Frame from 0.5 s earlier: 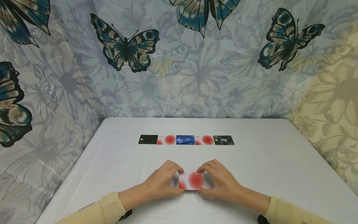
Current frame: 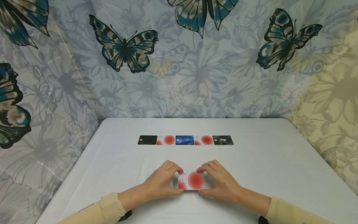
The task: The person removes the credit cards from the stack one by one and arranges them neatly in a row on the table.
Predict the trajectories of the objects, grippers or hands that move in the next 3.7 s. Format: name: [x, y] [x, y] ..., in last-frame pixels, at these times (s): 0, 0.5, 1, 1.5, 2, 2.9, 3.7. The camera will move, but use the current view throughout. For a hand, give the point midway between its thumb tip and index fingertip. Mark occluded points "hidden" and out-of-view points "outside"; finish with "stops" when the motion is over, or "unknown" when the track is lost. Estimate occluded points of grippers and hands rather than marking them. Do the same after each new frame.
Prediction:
pink card with red circles: [191, 180] [194, 177] [199, 170] [211, 160] [226, 151] [239, 141] [243, 140]
left hand: [188, 183] [190, 179] [196, 172] [210, 162] [224, 152] [239, 143] [242, 141]
right hand: [203, 184] [206, 179] [210, 172] [223, 161] [237, 153] [251, 142] [254, 141]

